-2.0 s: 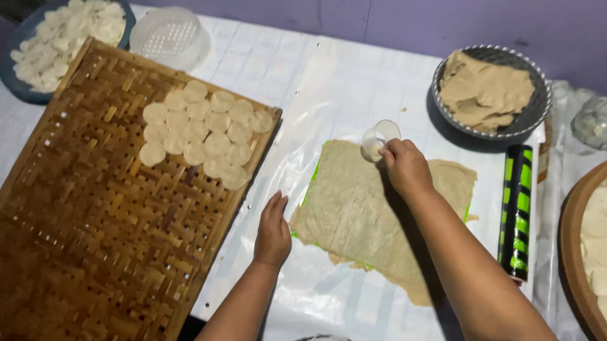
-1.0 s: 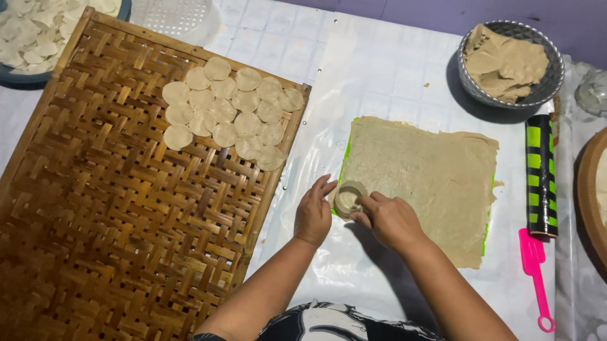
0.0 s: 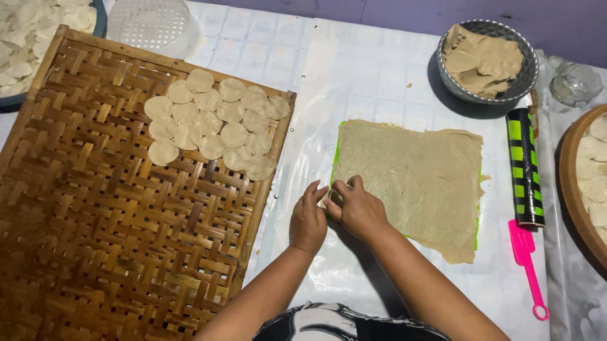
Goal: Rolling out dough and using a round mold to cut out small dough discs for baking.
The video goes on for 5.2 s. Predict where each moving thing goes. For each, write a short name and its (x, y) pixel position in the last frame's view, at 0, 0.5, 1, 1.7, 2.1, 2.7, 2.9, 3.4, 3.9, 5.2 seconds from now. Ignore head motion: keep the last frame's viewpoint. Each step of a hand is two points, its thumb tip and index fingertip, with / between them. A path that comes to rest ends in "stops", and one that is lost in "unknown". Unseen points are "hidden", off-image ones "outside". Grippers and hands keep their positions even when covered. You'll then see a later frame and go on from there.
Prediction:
clear round plastic cutter: (338, 198) (383, 192) (370, 207) (385, 199) (406, 213) (401, 214) (401, 211) (438, 220) (434, 217) (468, 226)
right hand: (325, 203)/(335, 188) (372, 191)/(383, 173) (357, 211)/(367, 197) (378, 190)/(387, 179) (394, 213)/(405, 197) (388, 214)/(399, 201) (388, 209)/(401, 196) (427, 218)/(438, 204) (422, 213)/(435, 203) (458, 220)/(469, 211)

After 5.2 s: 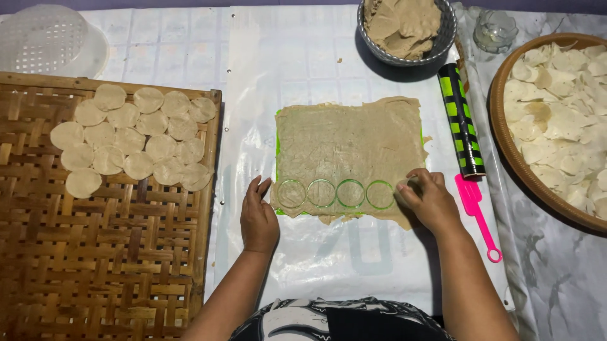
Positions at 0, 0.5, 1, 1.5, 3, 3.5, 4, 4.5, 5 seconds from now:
clear round plastic cutter: (410, 191) (422, 179) (413, 160) (411, 157) (381, 160) (354, 162) (353, 162) (326, 164) (321, 165)
right hand: (399, 188)/(409, 177) (415, 170)/(425, 162) (403, 155)/(414, 145) (401, 151)/(416, 144) (370, 154)/(383, 145) (341, 163)/(352, 151) (342, 160)/(353, 150) (312, 166)/(322, 150) (310, 168)/(319, 154)

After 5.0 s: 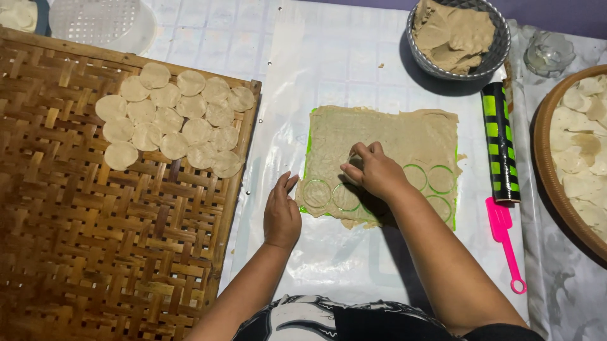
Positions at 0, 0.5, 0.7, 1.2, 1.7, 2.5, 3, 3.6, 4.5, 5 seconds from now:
clear round plastic cutter: (354, 167) (352, 162) (332, 166) (321, 163) (321, 164) (319, 131) (325, 132) (349, 138) (386, 137) (381, 142)
right hand: (343, 168)/(353, 155) (340, 160)/(353, 149) (319, 162)/(331, 146) (310, 162)/(323, 149) (311, 163)/(322, 150) (306, 132)/(320, 122) (314, 125)/(325, 116) (337, 132)/(350, 125) (374, 127)/(388, 121) (371, 136)/(383, 130)

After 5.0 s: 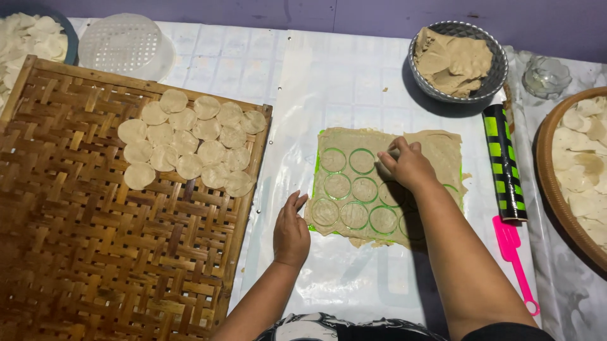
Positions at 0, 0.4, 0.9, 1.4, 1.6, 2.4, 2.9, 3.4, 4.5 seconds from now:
clear round plastic cutter: (390, 161) (403, 158) (422, 162) (428, 163) (473, 147) (456, 159) (455, 160) (453, 157) (370, 108)
right hand: (380, 155)/(391, 149) (396, 144)/(405, 143) (410, 154)/(424, 149) (424, 147)/(432, 147) (469, 135)/(478, 135) (445, 153)/(457, 144) (442, 152)/(453, 146) (443, 150)/(456, 146) (455, 139)/(456, 121)

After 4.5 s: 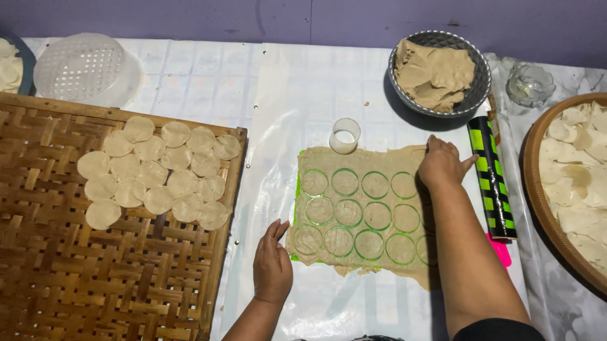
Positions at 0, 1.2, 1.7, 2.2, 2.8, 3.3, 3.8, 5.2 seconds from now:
clear round plastic cutter: (345, 135) (345, 135) (345, 135) (321, 152) (364, 136) stops
pink plastic spatula: (501, 252) (501, 252) (501, 252) (501, 252) (501, 252) (501, 252) (501, 252) (510, 295)
large piece of excess dough: (389, 159) (311, 204) (295, 218) (300, 144) (305, 151) (295, 150) (300, 153) (300, 153)
left hand: (278, 246)/(276, 220) (263, 241)/(270, 225) (280, 235)/(279, 219) (290, 140)/(284, 117) (288, 155)/(290, 151) (277, 201)/(273, 175) (280, 243)/(276, 220) (281, 249)/(281, 229)
right hand: (433, 155)/(433, 137) (299, 278)/(289, 261) (298, 261)/(301, 231) (329, 167)/(323, 146) (325, 168)/(331, 158) (309, 150)/(314, 148) (303, 199)/(291, 191) (501, 306)/(510, 286)

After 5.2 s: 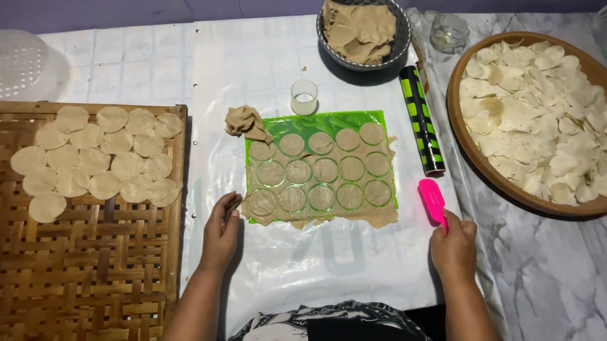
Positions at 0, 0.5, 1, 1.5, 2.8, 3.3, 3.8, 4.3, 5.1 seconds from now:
pink plastic spatula: (437, 210) (421, 239) (421, 235) (432, 229) (334, 235) (308, 242) (298, 235) (317, 260) (301, 248)
small dough scrap: (379, 218) (379, 218) (383, 213) (371, 213) (248, 250) (248, 246) (252, 246) (251, 244) (254, 240)
left hand: (235, 212)/(232, 193) (371, 233)/(372, 219) (402, 239)/(388, 213) (376, 225)/(375, 216) (235, 264)/(236, 255) (230, 254)/(236, 243) (234, 255)/(230, 252) (243, 258)/(240, 242) (249, 256)/(235, 238)
right hand: (441, 229)/(447, 211) (429, 252)/(433, 245) (432, 248)/(436, 240) (435, 243)/(439, 233) (343, 248)/(346, 241) (319, 254)/(322, 247) (309, 247)/(313, 242) (329, 271)/(335, 262) (309, 259)/(313, 251)

